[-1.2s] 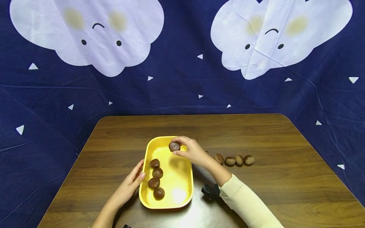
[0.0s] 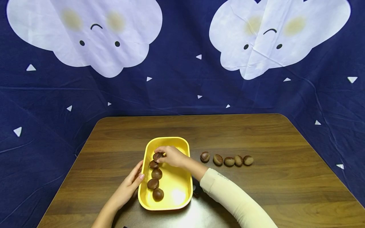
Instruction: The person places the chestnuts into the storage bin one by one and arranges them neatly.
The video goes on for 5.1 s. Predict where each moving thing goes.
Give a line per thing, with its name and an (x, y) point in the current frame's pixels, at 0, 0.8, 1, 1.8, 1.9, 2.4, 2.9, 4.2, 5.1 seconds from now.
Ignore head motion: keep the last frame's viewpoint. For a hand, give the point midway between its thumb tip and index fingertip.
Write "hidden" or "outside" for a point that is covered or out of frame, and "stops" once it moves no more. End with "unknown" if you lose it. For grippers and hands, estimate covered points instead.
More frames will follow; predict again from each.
brown chestnut: (248, 160) (248, 160) (248, 160) (248, 160) (248, 160) (248, 160) (248, 160) (225, 153) (170, 172)
right hand: (156, 157) (158, 155) (158, 153) (194, 147) (199, 147) (224, 152) (245, 155) (223, 153) (168, 175)

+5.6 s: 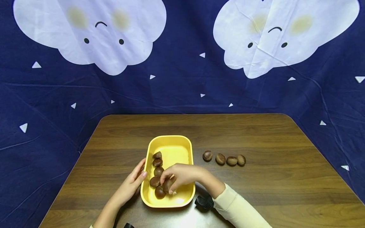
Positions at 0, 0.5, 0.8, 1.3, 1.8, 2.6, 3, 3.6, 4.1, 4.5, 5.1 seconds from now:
brown chestnut: (241, 160) (241, 160) (241, 160) (241, 160) (241, 160) (241, 160) (241, 160) (242, 160) (238, 156) (228, 151) (195, 150)
right hand: (166, 189) (170, 194) (165, 189) (164, 178) (184, 165) (233, 157) (241, 158) (241, 160) (239, 155) (228, 151) (196, 151)

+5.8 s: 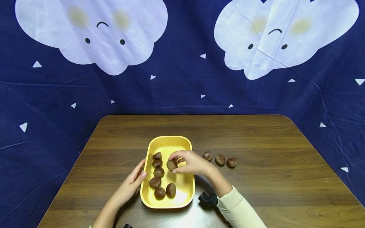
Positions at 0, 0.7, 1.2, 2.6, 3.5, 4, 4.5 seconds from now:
brown chestnut: (172, 165) (168, 177) (171, 179) stops
brown chestnut: (232, 163) (232, 163) (232, 163) hidden (231, 163) (230, 159) (221, 155)
right hand: (171, 167) (169, 179) (167, 177) (209, 156) (231, 162) (230, 158) (222, 154)

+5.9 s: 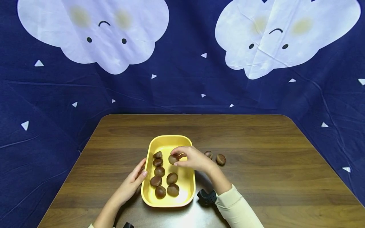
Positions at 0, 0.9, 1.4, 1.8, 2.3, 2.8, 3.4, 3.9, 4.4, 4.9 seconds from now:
brown chestnut: (173, 159) (169, 170) stops
brown chestnut: (221, 160) (221, 160) (221, 160) (221, 160) (221, 160) (221, 160) (220, 160) (220, 158) (210, 151) (192, 149)
right hand: (173, 160) (170, 169) (170, 161) (182, 156) (201, 154) (219, 155) (220, 160) (219, 158) (210, 150) (191, 150)

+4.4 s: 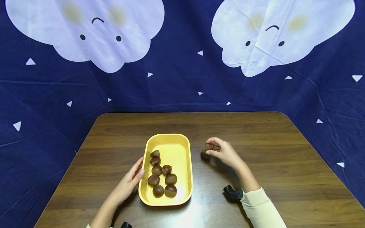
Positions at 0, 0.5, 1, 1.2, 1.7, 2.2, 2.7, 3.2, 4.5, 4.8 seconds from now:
brown chestnut: (208, 149) (190, 147) (170, 153) (167, 158) (165, 162) (167, 162) stops
right hand: (207, 148) (188, 148) (169, 154) (166, 158) (165, 161) (166, 159) (170, 152) (184, 145) (205, 154) (205, 150)

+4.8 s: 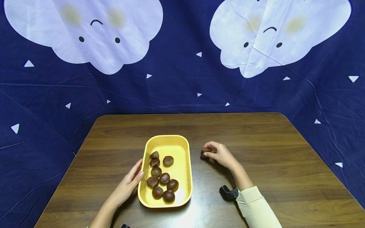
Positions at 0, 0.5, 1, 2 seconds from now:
brown chestnut: (205, 153) (197, 145) (177, 150) (165, 158)
right hand: (204, 151) (196, 145) (176, 150) (167, 162)

